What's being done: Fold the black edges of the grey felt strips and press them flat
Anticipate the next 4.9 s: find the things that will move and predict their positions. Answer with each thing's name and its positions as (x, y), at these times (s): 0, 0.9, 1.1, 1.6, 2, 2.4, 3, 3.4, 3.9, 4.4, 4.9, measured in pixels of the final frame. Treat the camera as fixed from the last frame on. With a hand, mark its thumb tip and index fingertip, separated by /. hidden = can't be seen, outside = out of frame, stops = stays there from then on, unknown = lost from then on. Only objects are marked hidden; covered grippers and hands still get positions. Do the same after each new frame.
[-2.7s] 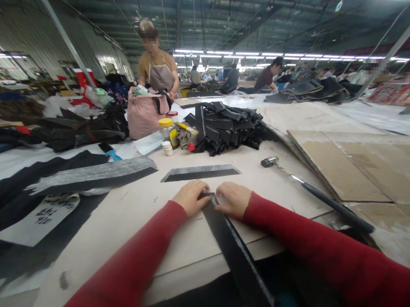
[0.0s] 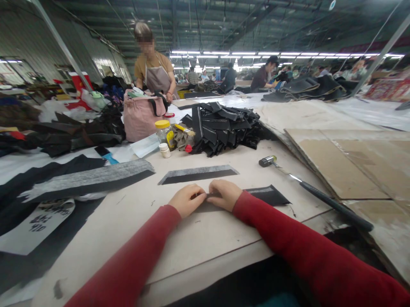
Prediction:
black strip with folded edges: (247, 196) (213, 161) (222, 108) hidden hidden hidden hidden hidden hidden hidden hidden
black strip with grey border and angled ends: (198, 174) (198, 174) (195, 166) (194, 173) (197, 188) (200, 186) (185, 191) stops
black strip with one grey edge: (94, 180) (94, 180) (94, 180) (94, 180) (94, 180) (94, 180) (94, 180) (94, 180) (117, 182) (146, 184) (188, 188)
left hand: (206, 195)/(206, 200) (179, 171)/(177, 168) (185, 178)/(186, 173) (191, 186)/(193, 186) (148, 179)/(150, 177) (137, 177)/(143, 179) (144, 181)/(147, 183) (141, 181)/(146, 182) unknown
right hand: (209, 200)/(210, 194) (235, 155)/(232, 158) (239, 103)/(240, 107) (194, 181)/(195, 183) (197, 194)/(200, 195) (197, 194)/(200, 194) (166, 195)/(166, 196) (142, 187)/(145, 186) (141, 188)/(145, 187) (141, 159)/(141, 186) (221, 171)/(220, 173)

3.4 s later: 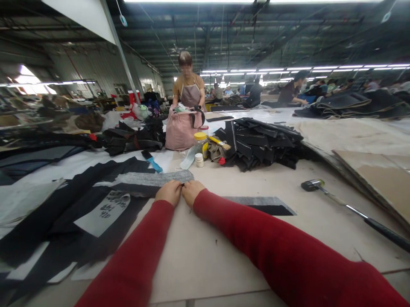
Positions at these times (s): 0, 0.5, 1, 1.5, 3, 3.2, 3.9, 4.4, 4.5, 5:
black strip with one grey edge: (149, 180) (170, 185) (201, 193) (248, 204) (246, 204) (248, 205) (250, 205) (248, 207) (254, 207) (254, 207)
right hand: (183, 192)/(184, 191) (182, 193)/(184, 193) (198, 168)/(192, 193) (272, 190)/(268, 191) (278, 202)/(284, 205) (278, 204)/(284, 207) (280, 206)/(278, 195) (284, 209)/(275, 197) (275, 209)/(264, 193) (264, 232)/(259, 207)

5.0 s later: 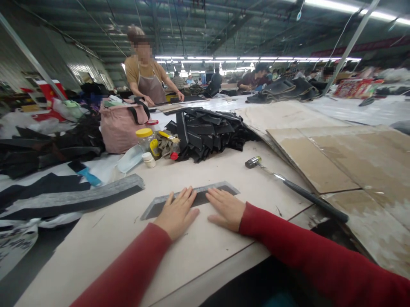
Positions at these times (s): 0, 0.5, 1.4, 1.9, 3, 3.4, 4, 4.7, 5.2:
black strip with one grey edge: (195, 199) (195, 199) (195, 199) (185, 206) outside (185, 252) (185, 202) (184, 204) (189, 202)
left hand: (197, 210)/(197, 194) (196, 210)/(193, 187) (224, 196)/(222, 197) (218, 192)/(218, 194) (158, 262)/(174, 249) (176, 259)/(179, 225) (150, 214)/(152, 201) (152, 216)/(152, 203) (153, 215)/(152, 202)
right hand: (208, 219)/(206, 196) (244, 207)/(240, 193) (234, 204)/(231, 196) (233, 202)/(231, 194) (210, 208)/(200, 230) (226, 230)/(229, 234) (227, 187)/(231, 190) (226, 190)/(231, 193) (226, 190)/(232, 193)

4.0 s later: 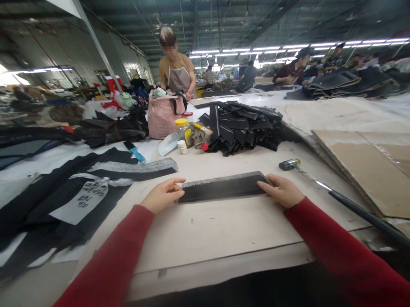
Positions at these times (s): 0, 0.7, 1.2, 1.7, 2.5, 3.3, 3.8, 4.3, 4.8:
black strip with one grey edge: (222, 187) (220, 188) (223, 189) (224, 189) (222, 191) (234, 191) (234, 191) (234, 191) (220, 192)
left hand: (185, 192)/(187, 182) (186, 194)/(186, 184) (187, 194)/(185, 183) (187, 195)/(186, 183) (174, 194)/(177, 194) (221, 194)/(225, 194) (249, 192)/(252, 193) (257, 193)/(256, 197) (243, 183)/(243, 186)
right hand: (259, 183)/(262, 188) (257, 187)/(261, 191) (256, 187)/(262, 191) (257, 188)/(262, 191) (258, 189)/(252, 187) (244, 208)/(242, 188) (281, 190)/(272, 187) (276, 192)/(267, 189) (277, 193)/(268, 185)

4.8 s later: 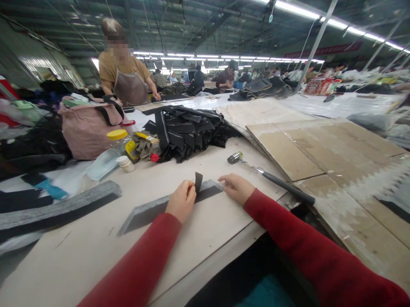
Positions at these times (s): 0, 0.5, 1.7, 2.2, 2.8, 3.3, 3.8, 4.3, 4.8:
left hand: (194, 189)/(195, 191) (208, 198)/(210, 198) (210, 196)/(220, 191) (208, 196)/(218, 190) (203, 190)/(210, 181) (205, 189)/(213, 184) (207, 186)/(209, 187) (205, 188)/(205, 176) (201, 186)/(201, 184)
right hand: (226, 188)/(218, 183) (226, 188)/(218, 187) (219, 184)/(222, 190) (220, 188)/(214, 187) (220, 190)/(215, 191) (219, 190)/(214, 189) (224, 194)/(220, 194) (221, 186)/(217, 188) (209, 179)/(208, 181)

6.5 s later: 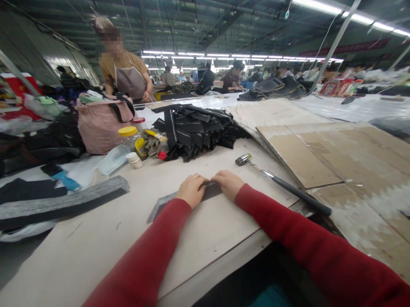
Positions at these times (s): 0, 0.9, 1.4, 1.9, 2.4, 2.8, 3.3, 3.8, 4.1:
black strip with grey border and angled ends: (200, 192) (198, 195) (196, 194) (195, 195) (193, 196) (194, 196) (195, 196) (201, 226) (204, 235)
black strip with one grey edge: (204, 194) (198, 196) (196, 196) (194, 197) (191, 199) (193, 198) (196, 198) (202, 229) (203, 238)
left hand: (204, 187)/(210, 183) (192, 191)/(200, 189) (183, 194)/(190, 189) (180, 196)/(187, 195) (167, 201)/(175, 197) (163, 203)/(168, 197) (165, 206)/(167, 204) (164, 206)/(163, 197) (164, 207)/(164, 198)
right hand: (221, 184)/(210, 182) (209, 187)/(202, 187) (199, 191)/(200, 188) (191, 195)/(192, 195) (187, 197)/(179, 197) (179, 200)/(178, 198) (176, 203)/(176, 203) (185, 218)/(189, 211) (170, 200)/(172, 195)

